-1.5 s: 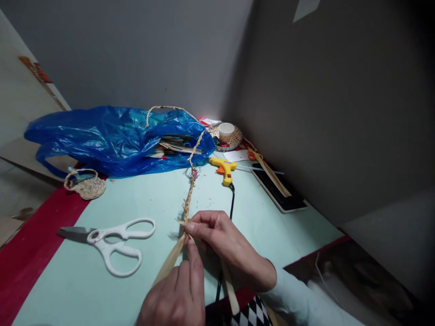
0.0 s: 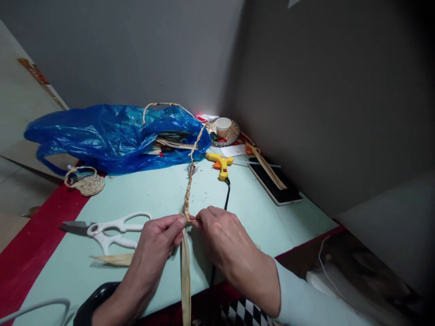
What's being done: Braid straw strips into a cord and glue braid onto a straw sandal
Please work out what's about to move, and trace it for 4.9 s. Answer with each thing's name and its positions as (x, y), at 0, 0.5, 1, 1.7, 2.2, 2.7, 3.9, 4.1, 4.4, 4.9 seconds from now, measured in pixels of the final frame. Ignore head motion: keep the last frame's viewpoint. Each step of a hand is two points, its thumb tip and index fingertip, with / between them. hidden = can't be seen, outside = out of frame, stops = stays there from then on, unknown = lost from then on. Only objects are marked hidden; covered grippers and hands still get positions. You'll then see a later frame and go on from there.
left hand: (189, 216)/(179, 242) (192, 217)/(195, 225) (190, 213)/(192, 222) (187, 223)/(181, 209) (174, 235)/(178, 234) (171, 267)/(190, 238) (198, 224)/(193, 233) (197, 228)/(196, 225) (190, 225)/(189, 219) (187, 223)/(184, 214)
right hand: (206, 228)/(201, 237) (191, 244)/(181, 239) (185, 218)/(186, 228) (185, 220)/(187, 235) (188, 222)/(188, 231) (184, 225)/(186, 232) (204, 239)/(198, 245) (192, 255)/(183, 256) (201, 223)/(201, 221) (183, 216)/(188, 236)

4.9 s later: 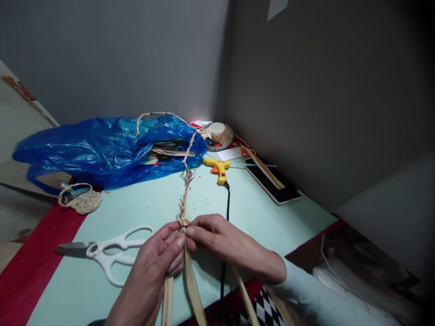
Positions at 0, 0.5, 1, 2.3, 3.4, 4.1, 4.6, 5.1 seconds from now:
braided straw cord: (186, 190) (191, 193) (190, 193) (195, 196) (189, 196) stops
left hand: (192, 234)/(187, 224) (187, 249)/(186, 244) (184, 243)/(182, 249) (196, 234)/(195, 239) (192, 241)/(189, 251) (190, 254)/(188, 272) unknown
right hand: (186, 227)/(193, 247) (190, 237)/(187, 254) (193, 235)/(194, 257) (205, 242)/(199, 252) (198, 253)/(198, 254) (193, 245)/(189, 257) (196, 249)/(195, 262) (194, 246)/(195, 258)

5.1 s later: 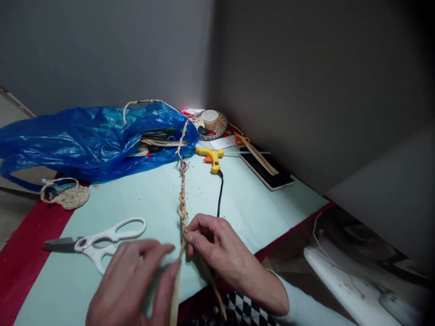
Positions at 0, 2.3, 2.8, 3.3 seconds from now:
left hand: (175, 249)/(174, 237) (181, 235)/(180, 234) unknown
right hand: (186, 234)/(187, 245) (185, 231)/(178, 246) (185, 234)/(180, 254) (186, 236)/(179, 250)

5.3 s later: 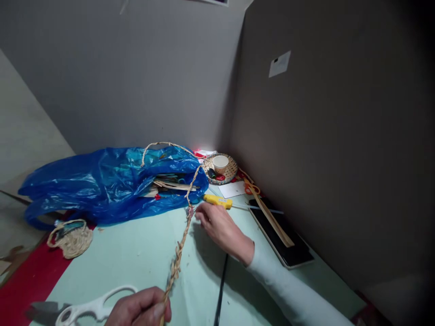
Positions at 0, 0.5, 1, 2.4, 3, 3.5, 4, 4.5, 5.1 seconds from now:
braided straw cord: hidden hidden hidden (197, 190) (197, 188) (199, 185) (184, 185) (186, 172) (176, 175)
right hand: (194, 219)/(193, 225) (189, 215)/(191, 216) (187, 212)/(191, 212) (193, 210)/(192, 213) (191, 213)/(193, 217) (188, 217)/(188, 214) (201, 173)/(203, 169) (208, 147)/(210, 142) (176, 156)/(178, 151)

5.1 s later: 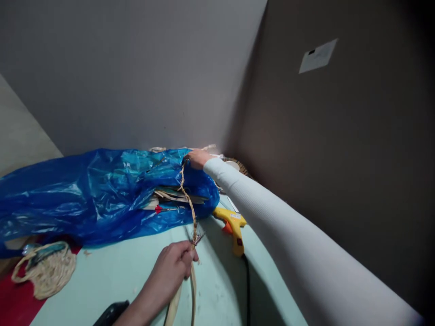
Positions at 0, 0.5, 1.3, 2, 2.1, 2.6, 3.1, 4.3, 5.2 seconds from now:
braided straw cord: (182, 187) (185, 190) (189, 191) (190, 192) (189, 192) (188, 192) (188, 192) (188, 194) (190, 195)
left hand: (196, 249)/(198, 262) (208, 261)/(204, 259) (206, 275)/(204, 291) (204, 268)/(201, 274) (208, 266)/(203, 254) (207, 260)/(200, 269) (209, 262)/(201, 270) (201, 272)/(197, 290) (209, 267)/(206, 262)
right hand: (182, 162)/(183, 156) (211, 248)/(208, 263) (208, 265)/(212, 283) (209, 266)/(205, 282) (209, 266)/(207, 284) (208, 269)/(208, 287) (214, 266)/(217, 283) (205, 268)/(203, 286) (208, 273)/(204, 299)

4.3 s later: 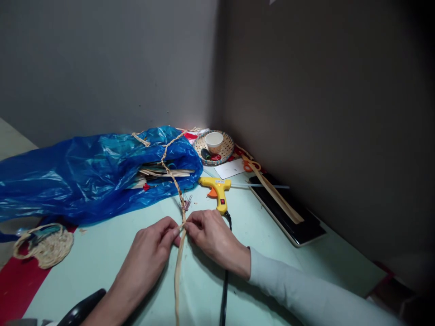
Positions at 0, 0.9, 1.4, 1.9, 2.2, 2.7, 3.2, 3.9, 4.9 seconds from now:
left hand: (183, 227)/(180, 242) (190, 223)/(190, 221) (191, 225)/(191, 231) unknown
right hand: (189, 225)/(188, 239) (191, 229)/(187, 247) (194, 230)/(195, 240) (173, 260)/(178, 253) (185, 228)/(184, 242) (188, 233)/(189, 248) (191, 233)/(186, 249) (189, 228)/(192, 250) (177, 242)/(181, 239)

